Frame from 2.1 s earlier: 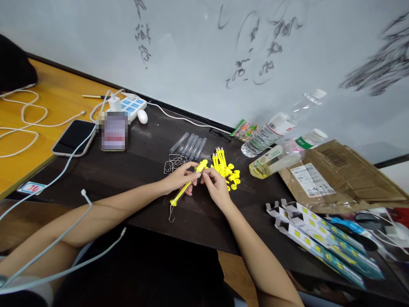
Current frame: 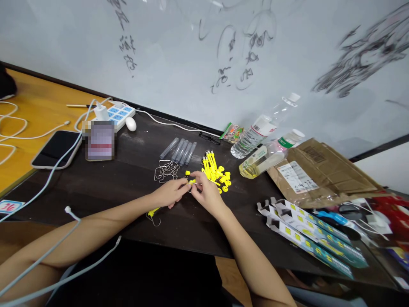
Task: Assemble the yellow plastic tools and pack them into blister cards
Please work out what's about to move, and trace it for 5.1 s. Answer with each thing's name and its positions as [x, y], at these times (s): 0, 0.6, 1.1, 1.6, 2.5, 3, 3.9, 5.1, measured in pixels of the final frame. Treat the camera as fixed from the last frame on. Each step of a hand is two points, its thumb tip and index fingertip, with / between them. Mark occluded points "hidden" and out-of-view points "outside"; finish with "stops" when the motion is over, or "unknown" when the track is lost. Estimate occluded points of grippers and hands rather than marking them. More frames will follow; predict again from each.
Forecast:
small metal hanging ring: hidden [193, 190] hidden hidden hidden hidden [193, 190] [201, 178]
left hand: [192, 186]/[187, 194] [190, 187]/[188, 194] [191, 188]/[188, 194] [193, 183]/[196, 190] [194, 184]/[194, 190] [194, 186]/[193, 190] [192, 187]/[189, 191] [191, 178]/[188, 185]
right hand: [194, 186]/[189, 177] [193, 184]/[191, 185] [191, 186]/[188, 189] [200, 179]/[196, 176] [198, 182]/[195, 179] [196, 185]/[195, 181] [194, 186]/[194, 185] [194, 181]/[201, 178]

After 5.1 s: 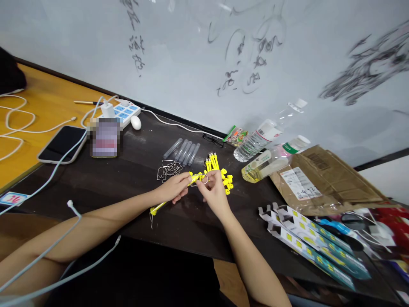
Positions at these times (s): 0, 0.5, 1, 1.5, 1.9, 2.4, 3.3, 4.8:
yellow and clear spring scale: [176, 194] [176, 197] [174, 198] [173, 197] [172, 197] [175, 197] [185, 188] [197, 217]
small metal hanging ring: [204, 180] [201, 178] [200, 173] [200, 172] [200, 172] [199, 172] hidden hidden
left hand: [194, 179]/[191, 186] [193, 177]/[191, 185] [192, 179]/[181, 192] [192, 179]/[179, 192] [194, 181]/[188, 195] [196, 179]/[194, 195] [195, 190]/[194, 181] [205, 215]/[201, 205]
right hand: [197, 182]/[204, 179] [195, 182]/[198, 189] [196, 183]/[200, 187] [197, 182]/[199, 188] [197, 185]/[197, 189] [198, 183]/[200, 186] [200, 183]/[199, 178] [222, 172]/[212, 192]

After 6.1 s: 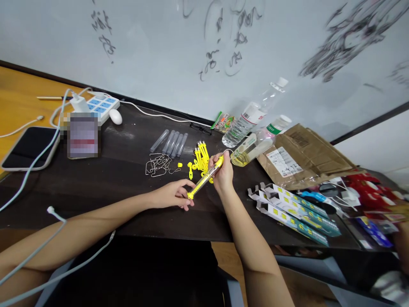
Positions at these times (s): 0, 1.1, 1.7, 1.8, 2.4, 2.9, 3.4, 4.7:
yellow and clear spring scale: [206, 177] [208, 176] [216, 173] [214, 174] [215, 175] [208, 174] [215, 173] [218, 172]
small metal hanging ring: [220, 154] [227, 150] [238, 146] [235, 148] [236, 148] [226, 151] [236, 148] [240, 146]
left hand: [193, 204]/[195, 191] [193, 205]/[197, 186] [193, 205]/[198, 185] [193, 203]/[198, 183] [193, 201]/[197, 180] [191, 197]/[193, 173] stops
right hand: [228, 150]/[216, 161] [232, 150]/[216, 160] [243, 148]/[227, 157] [241, 148]/[225, 157] [241, 149]/[225, 157] [230, 149]/[216, 158] [239, 148]/[225, 156] [243, 147]/[227, 156]

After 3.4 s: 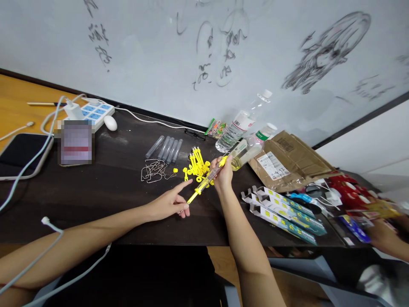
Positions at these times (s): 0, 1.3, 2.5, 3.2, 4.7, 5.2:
yellow and clear spring scale: [210, 178] [213, 177] [200, 181] [184, 178] [180, 172] [161, 156]
long white and teal carton: [289, 201] [289, 201] [289, 201] [289, 201] [284, 182] [199, 170]
left hand: [189, 205]/[190, 180] [190, 207]/[190, 179] [191, 200]/[193, 203] [184, 185]/[182, 176] [175, 176]/[181, 169] [161, 160]/[164, 147]
right hand: [232, 154]/[219, 162] [235, 153]/[221, 161] [224, 155]/[212, 153] [186, 170]/[178, 170] [288, 188]/[284, 178] [204, 182]/[201, 170]

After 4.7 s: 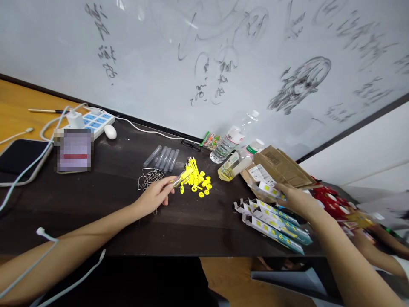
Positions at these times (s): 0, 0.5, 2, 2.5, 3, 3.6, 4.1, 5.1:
yellow and clear spring scale: [177, 182] [161, 165] [175, 189] [181, 209] [187, 181] [195, 147] hidden hidden
long white and teal carton: [273, 193] [195, 180] [203, 195] [223, 226] [201, 219] [188, 184] [194, 184] [197, 190]
left hand: [172, 185]/[178, 179] [160, 170]/[164, 157] [175, 192]/[185, 186] [173, 212]/[182, 202] [172, 199]/[179, 193] [182, 208]/[184, 180] [179, 191]/[183, 169] [206, 163]/[208, 168]
right hand: [277, 198]/[273, 189] [200, 191]/[197, 180] [196, 197]/[201, 182] [192, 219]/[191, 208] [175, 212]/[177, 199] [191, 154]/[199, 153] [197, 169]/[215, 162] [204, 175]/[213, 162]

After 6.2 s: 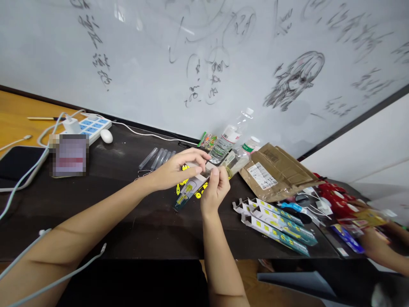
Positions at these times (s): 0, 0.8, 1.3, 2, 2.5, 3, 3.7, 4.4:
long white and teal carton: [192, 188] [186, 186] [185, 188] [185, 189] [185, 189] [184, 190] [183, 190] [180, 175]
left hand: [200, 170]/[204, 173] [196, 159]/[201, 147] [198, 157]/[208, 156] [199, 158]/[212, 159] [197, 166]/[213, 165] [196, 177]/[217, 164] [193, 171]/[212, 166] [178, 145]/[180, 138]
right hand: [216, 169]/[212, 181] [199, 172]/[200, 163] [191, 173]/[203, 164] [190, 173]/[202, 167] [191, 173]/[203, 167] [192, 172]/[204, 167] [183, 181]/[193, 168] [178, 206]/[177, 195]

